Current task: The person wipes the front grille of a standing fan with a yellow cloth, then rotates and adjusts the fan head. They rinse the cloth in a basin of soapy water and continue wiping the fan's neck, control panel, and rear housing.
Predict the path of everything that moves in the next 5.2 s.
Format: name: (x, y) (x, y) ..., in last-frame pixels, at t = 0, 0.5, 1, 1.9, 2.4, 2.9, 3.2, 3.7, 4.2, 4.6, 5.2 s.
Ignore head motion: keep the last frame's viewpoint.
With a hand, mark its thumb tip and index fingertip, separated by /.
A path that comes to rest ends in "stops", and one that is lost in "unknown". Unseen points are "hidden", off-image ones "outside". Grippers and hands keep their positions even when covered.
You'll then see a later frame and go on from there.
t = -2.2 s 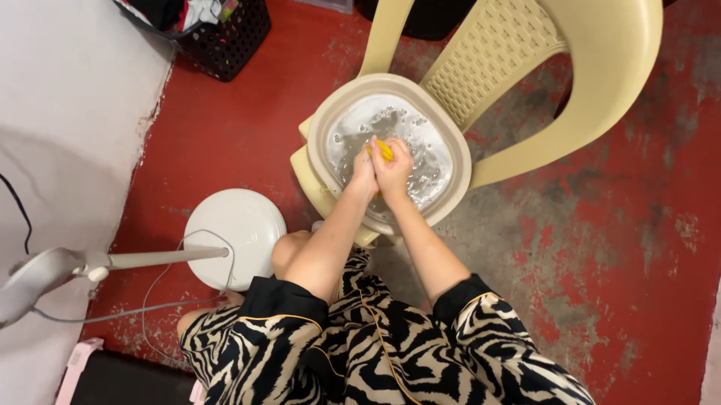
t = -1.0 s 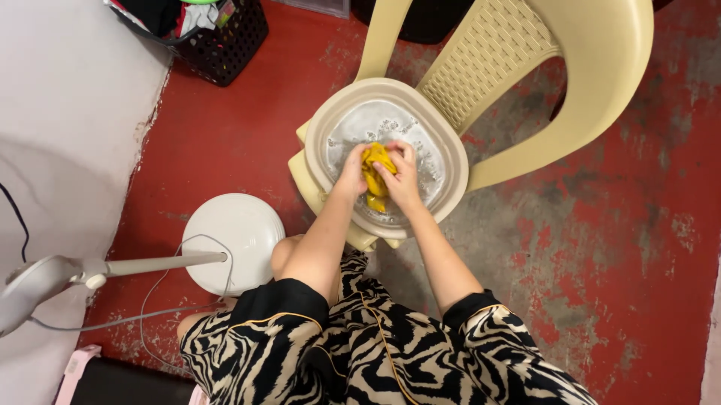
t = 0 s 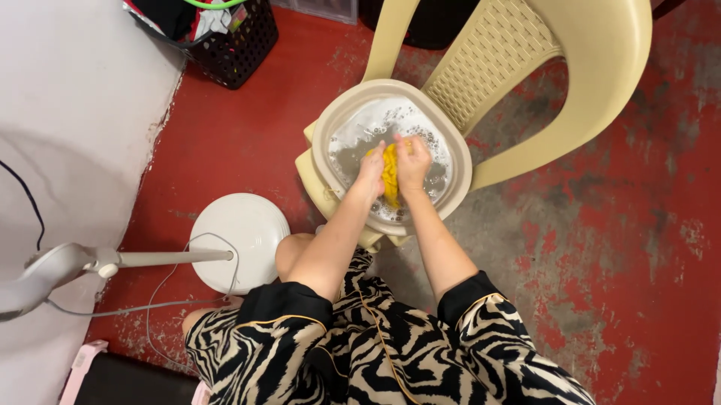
yellow cloth: (390, 171) (391, 171) (392, 168) (390, 162) (389, 162) (387, 166) (386, 151) (381, 161) (383, 165) (382, 165) (380, 159)
left hand: (382, 141)/(393, 142) (395, 149)/(368, 134) (391, 166)/(384, 161) (381, 137)/(390, 140) (379, 135)/(386, 143) (374, 141)/(368, 143) (390, 172)/(368, 145) (369, 130)/(379, 134) (367, 134)/(380, 142) (372, 131)/(381, 145) (384, 164)/(369, 150)
right hand: (398, 136)/(400, 146) (410, 141)/(418, 142) (407, 169)/(418, 163) (397, 135)/(402, 143) (401, 136)/(403, 147) (416, 134)/(415, 141) (390, 171)/(405, 141) (380, 152)/(388, 151) (392, 131)/(391, 143) (388, 129)/(385, 129) (388, 172)/(398, 159)

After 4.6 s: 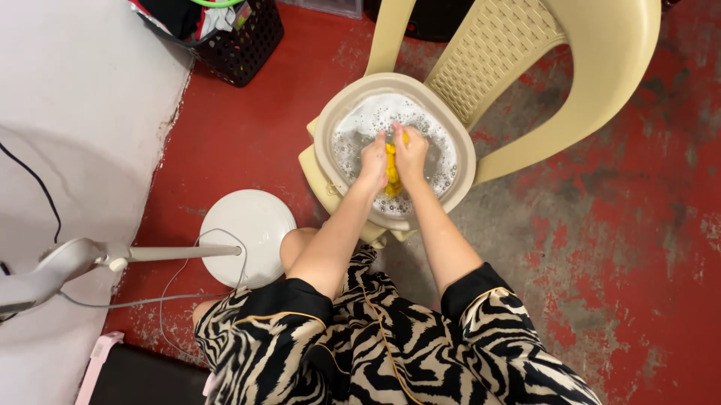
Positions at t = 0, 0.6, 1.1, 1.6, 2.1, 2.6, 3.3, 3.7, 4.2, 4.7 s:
left hand: (381, 130)/(390, 144) (394, 163)/(379, 149) (385, 140)/(399, 142) (387, 134)/(395, 135) (384, 136)/(393, 144) (392, 171)/(371, 138) (376, 139)/(387, 141) (380, 139)/(388, 141) (382, 143)/(383, 145) (383, 187)/(382, 143)
right hand: (397, 128)/(395, 128) (398, 171)/(408, 158) (378, 153)/(386, 152) (387, 141)/(394, 149) (393, 140)/(395, 149) (404, 162)/(425, 136) (378, 151)/(381, 147) (397, 131)/(398, 140) (400, 135)/(406, 145) (404, 163)/(401, 156)

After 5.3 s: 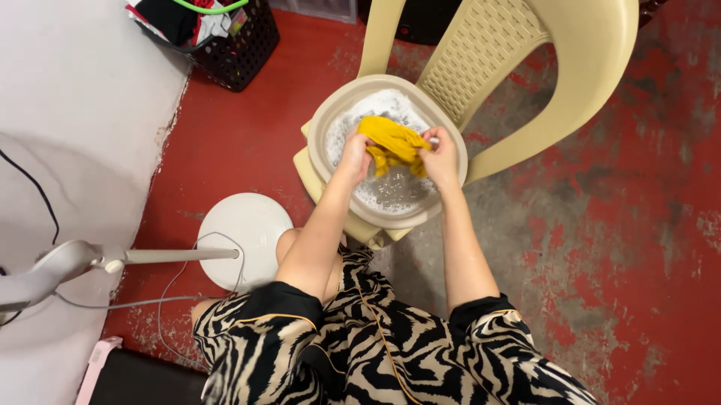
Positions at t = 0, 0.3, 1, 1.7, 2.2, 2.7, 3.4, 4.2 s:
yellow cloth: (392, 142) (394, 136) (388, 145) (395, 143) (391, 154) (385, 156) (382, 145) (344, 101)
left hand: (373, 138)/(379, 120) (372, 127)/(389, 115) (381, 121)/(380, 120) (383, 117)/(387, 124) (392, 134)/(400, 138) (389, 142)/(393, 148) (379, 125)/(374, 128) (324, 101)/(343, 93)
right hand: (420, 149)/(424, 135) (397, 154)/(405, 129) (402, 159)/(397, 141) (405, 129)/(413, 127) (389, 148)/(394, 150) (379, 162)/(381, 163) (385, 157)/(399, 134) (365, 111)/(370, 96)

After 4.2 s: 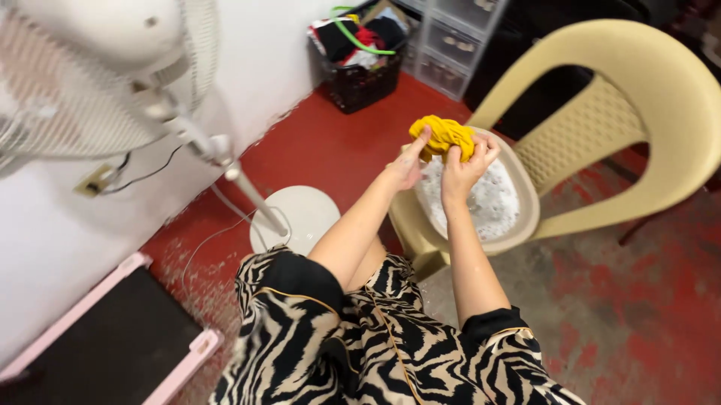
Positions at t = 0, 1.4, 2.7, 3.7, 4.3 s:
yellow cloth: (443, 136) (241, 131) (186, 23) (168, 141) (220, 132)
left hand: (428, 130)/(440, 133) (215, 174)/(209, 166) (236, 185)/(196, 152) (225, 178)/(207, 155) (227, 179)/(206, 157)
right hand: (458, 148)/(467, 138) (246, 117)/(248, 104) (177, 6)/outside (177, 165)/(155, 138) (215, 127)/(210, 108)

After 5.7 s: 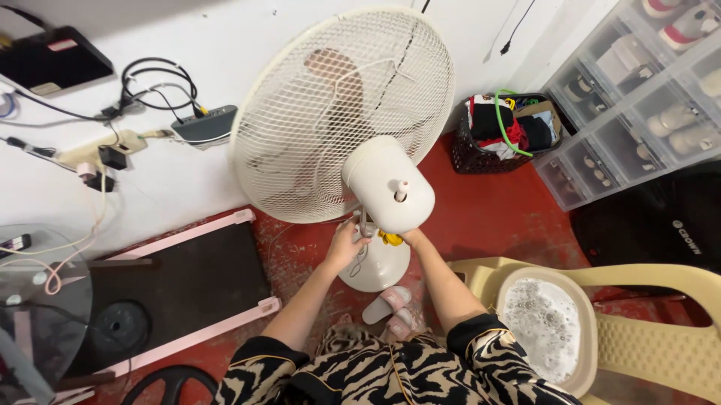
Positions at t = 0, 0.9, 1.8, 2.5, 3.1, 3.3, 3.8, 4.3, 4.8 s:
yellow cloth: (391, 236) (381, 247) (381, 236) (386, 212) (384, 214) (392, 201) (377, 198) (380, 197) (391, 188)
left hand: (371, 240)/(362, 215) (371, 244)/(358, 219) (369, 247)/(352, 215) (373, 227)/(364, 201) (359, 247)/(360, 197) (354, 243)/(362, 194) (370, 206)/(357, 187) (375, 206)/(367, 193) (376, 208)/(367, 194)
right hand: (384, 219)/(383, 211) (380, 226)/(379, 221) (385, 216)/(385, 210) (385, 213)/(380, 197) (384, 216)/(388, 204) (395, 203)/(395, 191) (374, 202)/(386, 192) (375, 201)/(376, 197) (390, 189)/(393, 175)

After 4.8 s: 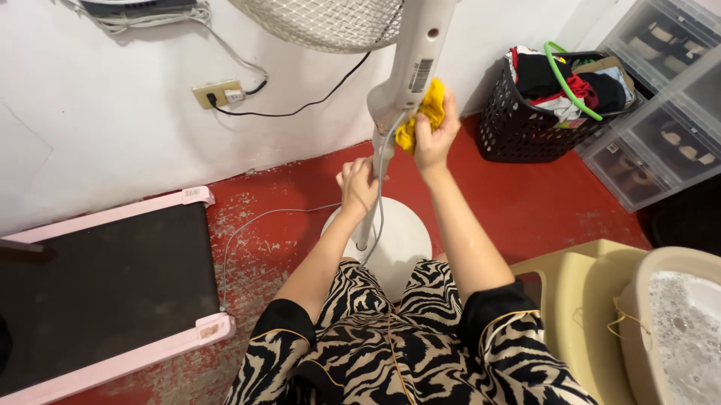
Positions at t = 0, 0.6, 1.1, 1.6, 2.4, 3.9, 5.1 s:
yellow cloth: (422, 114) (434, 60) (419, 85) (415, 123) (354, 68) (367, 119) (388, 145)
left hand: (388, 177)/(374, 156) (387, 179)/(376, 159) (384, 180)/(377, 158) (359, 174)/(354, 157) (350, 105)/(341, 71) (380, 126)/(369, 115) (378, 129)/(371, 112)
right hand: (420, 115)/(426, 87) (424, 82)/(433, 42) (404, 104)/(407, 74) (416, 132)/(419, 108) (436, 116)/(442, 84) (403, 117)/(417, 84) (394, 133)/(382, 118)

